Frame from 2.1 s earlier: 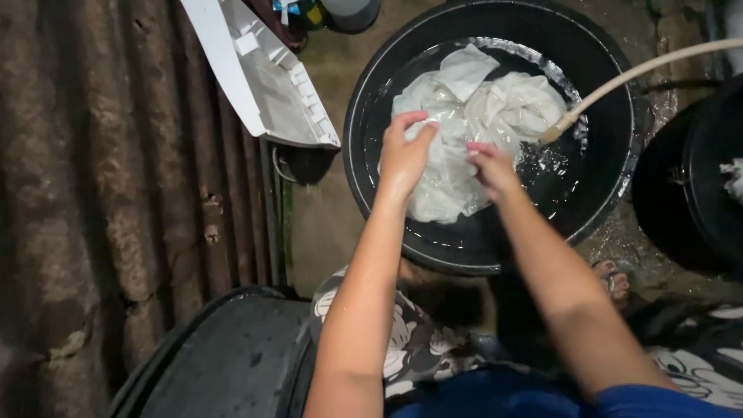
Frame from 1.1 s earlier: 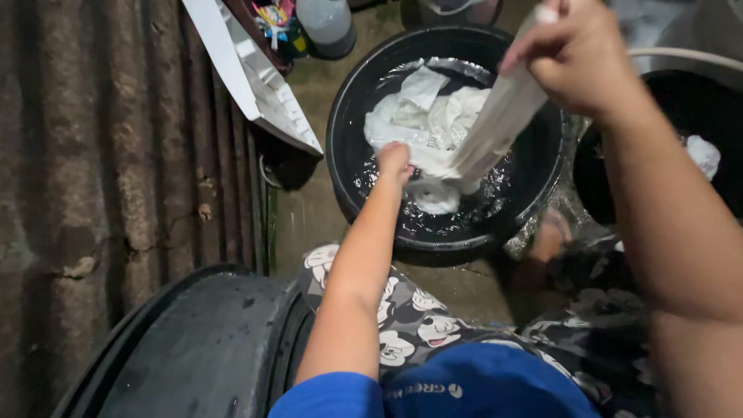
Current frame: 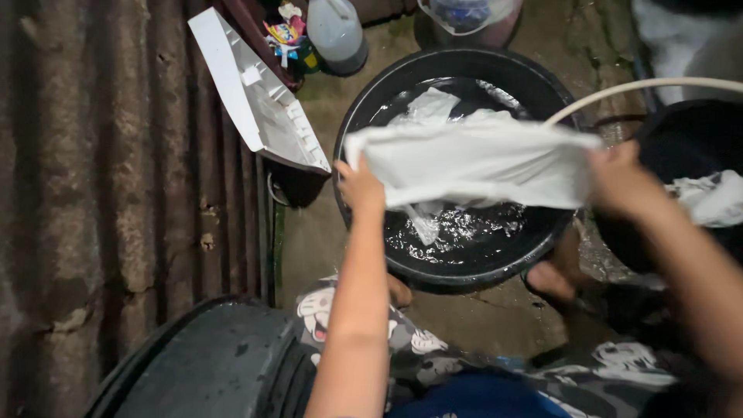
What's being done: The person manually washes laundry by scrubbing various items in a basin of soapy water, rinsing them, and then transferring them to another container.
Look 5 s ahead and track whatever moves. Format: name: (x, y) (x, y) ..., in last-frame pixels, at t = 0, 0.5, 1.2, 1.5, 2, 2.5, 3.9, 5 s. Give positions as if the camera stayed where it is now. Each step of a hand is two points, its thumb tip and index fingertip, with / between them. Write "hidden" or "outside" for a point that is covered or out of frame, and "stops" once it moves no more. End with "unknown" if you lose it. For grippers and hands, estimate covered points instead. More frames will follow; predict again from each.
white garment: (470, 165) (442, 200) (448, 207) (460, 199) (456, 128) (444, 188) (455, 197) (452, 175)
left hand: (362, 160)/(338, 162) (417, 235)/(417, 204) (412, 233)/(414, 231) (367, 208)/(383, 203) (235, 104)/(217, 99) (387, 187)/(369, 174) (377, 226)/(378, 205) (294, 141)/(294, 136)
right hand: (600, 153)/(611, 154) (467, 231)/(459, 212) (473, 252)/(466, 239) (522, 184)/(529, 169) (723, 68)/(720, 48) (497, 181)/(509, 176) (528, 193)/(528, 183) (641, 153)/(611, 141)

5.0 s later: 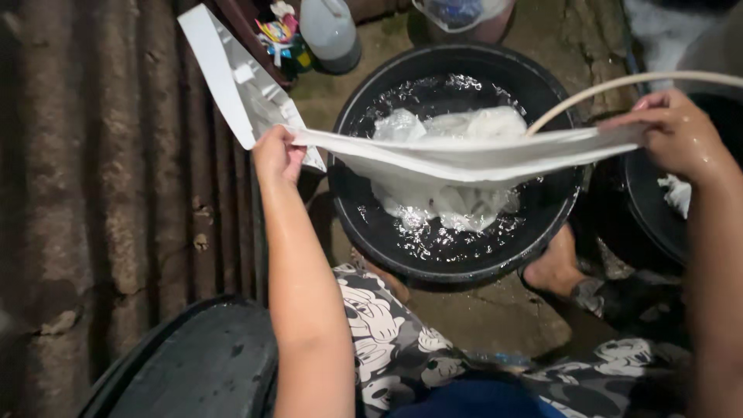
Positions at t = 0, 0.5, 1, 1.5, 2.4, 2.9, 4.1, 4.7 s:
white garment: (453, 165) (451, 153) (467, 151) (463, 167) (453, 210) (451, 194) (461, 170) (416, 147)
left hand: (288, 132)/(288, 126) (279, 118)/(279, 113) (297, 131)/(295, 108) (346, 133)/(327, 123) (411, 219)/(406, 213) (431, 239)/(429, 220) (464, 70)/(469, 77) (348, 117)/(345, 113)
right hand: (649, 138)/(618, 126) (617, 141)/(618, 109) (695, 98)/(699, 88) (584, 150)/(601, 142) (478, 231)/(475, 211) (471, 246)/(448, 229) (449, 177)/(504, 80) (462, 134)/(462, 113)

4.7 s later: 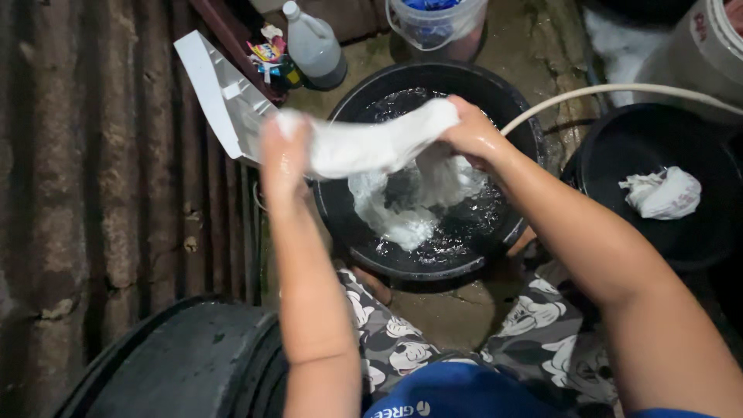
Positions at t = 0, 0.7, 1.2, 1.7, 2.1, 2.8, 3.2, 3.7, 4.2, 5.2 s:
white garment: (383, 145) (421, 132) (448, 85) (431, 138) (419, 120) (443, 144) (448, 175) (456, 174) (566, 122) (613, 157)
small white cloth: (374, 203) (374, 203) (374, 203) (374, 203) (374, 203) (374, 203) (374, 203) (374, 203) (374, 203) (373, 171)
left hand: (316, 117)/(315, 114) (401, 154)/(416, 153) (417, 75)/(445, 62) (403, 143)/(435, 138) (372, 109)/(386, 103) (461, 172)/(453, 160) (476, 207)/(478, 204) (471, 209)/(478, 206) (453, 134)/(450, 121) (405, 189)/(403, 190)
right hand: (427, 134)/(428, 115) (448, 117)/(437, 84) (475, 77)/(436, 89) (417, 143)/(420, 106) (437, 92)/(444, 87) (419, 97)/(424, 109) (412, 142)/(417, 150) (425, 141)/(431, 140) (596, 118)/(602, 100) (493, 298)/(472, 270)

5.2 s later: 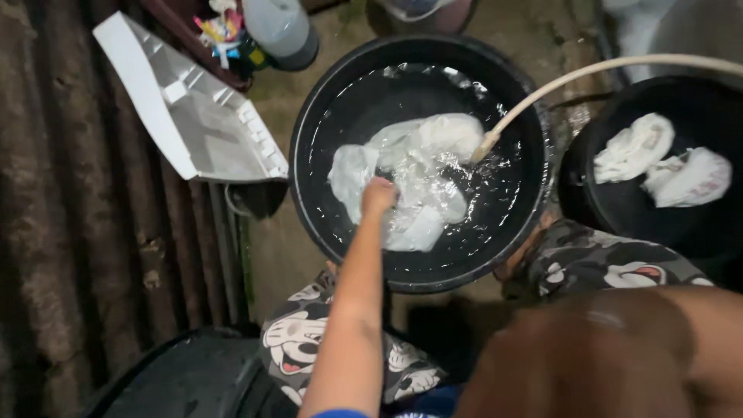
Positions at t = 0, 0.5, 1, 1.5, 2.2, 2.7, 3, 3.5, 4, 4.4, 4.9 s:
small white cloth: (358, 183) (365, 201) (398, 178) (391, 184) (363, 117) (387, 172) (386, 134) (410, 145) (424, 143) (488, 108) (691, 150)
left hand: (394, 184)/(392, 184) (443, 239)/(436, 225) (391, 137)/(393, 129) (403, 154)/(383, 119) (341, 108)/(345, 94) (368, 130)/(399, 139) (355, 105)/(389, 103) (409, 130)/(405, 131) (420, 120)/(418, 115) (395, 113)/(409, 118) (368, 107)/(377, 104)
right hand: outside (426, 202)/(415, 206) (412, 187)/(407, 169) (386, 118)/(397, 112) (397, 167)/(392, 147) (385, 183)/(365, 158) (397, 132)/(393, 111) (414, 129)/(414, 131) (419, 129)/(406, 132) (544, 106)/(531, 92) (686, 153)/(682, 139)

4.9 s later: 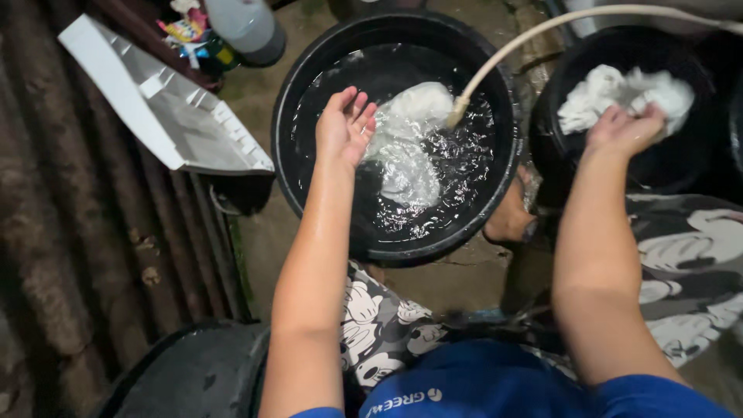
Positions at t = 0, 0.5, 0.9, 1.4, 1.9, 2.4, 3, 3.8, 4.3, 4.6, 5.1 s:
small white cloth: (656, 99) (619, 136) stops
white shirt: (409, 139) (401, 146) (405, 144) (399, 153) (417, 167) (425, 185) (421, 193) (379, 119) (380, 146) (392, 167) (375, 176)
left hand: (346, 94)/(355, 91) (334, 114)/(340, 114) (348, 160)/(347, 157) (366, 173)/(351, 175) (388, 157)/(394, 158) (387, 174)/(393, 169) (415, 181)/(427, 191) (311, 162)/(314, 156) (364, 197)/(353, 178) (364, 209)/(356, 205) (272, 188)/(254, 169)
right hand: (652, 102)/(646, 89) (418, 170)/(423, 158) (410, 192)/(415, 174) (414, 197)/(418, 192) (425, 184)/(427, 177) (415, 194)/(415, 189) (410, 144)/(406, 148) (497, 41)/(488, 38) (401, 198)/(386, 167) (451, 195)/(449, 191) (472, 98)/(479, 89)

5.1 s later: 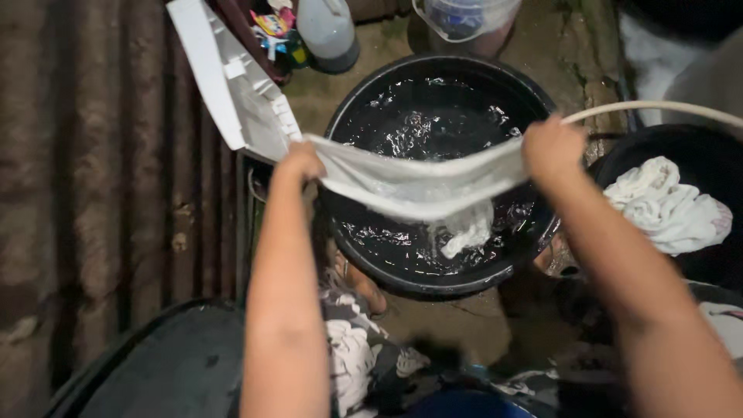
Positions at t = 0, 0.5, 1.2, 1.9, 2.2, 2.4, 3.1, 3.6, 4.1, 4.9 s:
white shirt: (430, 188) (417, 84) (430, 146) (434, 172) (436, 188) (441, 144) (436, 174) (430, 203) (430, 197) (436, 218)
left hand: (320, 173)/(308, 150) outside (405, 198)/(404, 189) (409, 238)/(408, 226) (336, 179)/(335, 152) (309, 123)/(295, 77) (368, 167)/(348, 145) (396, 234)/(392, 218) (402, 239)/(400, 217) (417, 169)/(421, 174)
right hand: (539, 141)/(547, 135) outside (459, 194)/(453, 175) (472, 244)/(460, 237) (553, 197)/(535, 153) (603, 126)/(599, 56) (514, 127)/(524, 131) (481, 225)/(482, 205) (476, 241)/(458, 227) (462, 183)/(446, 124)

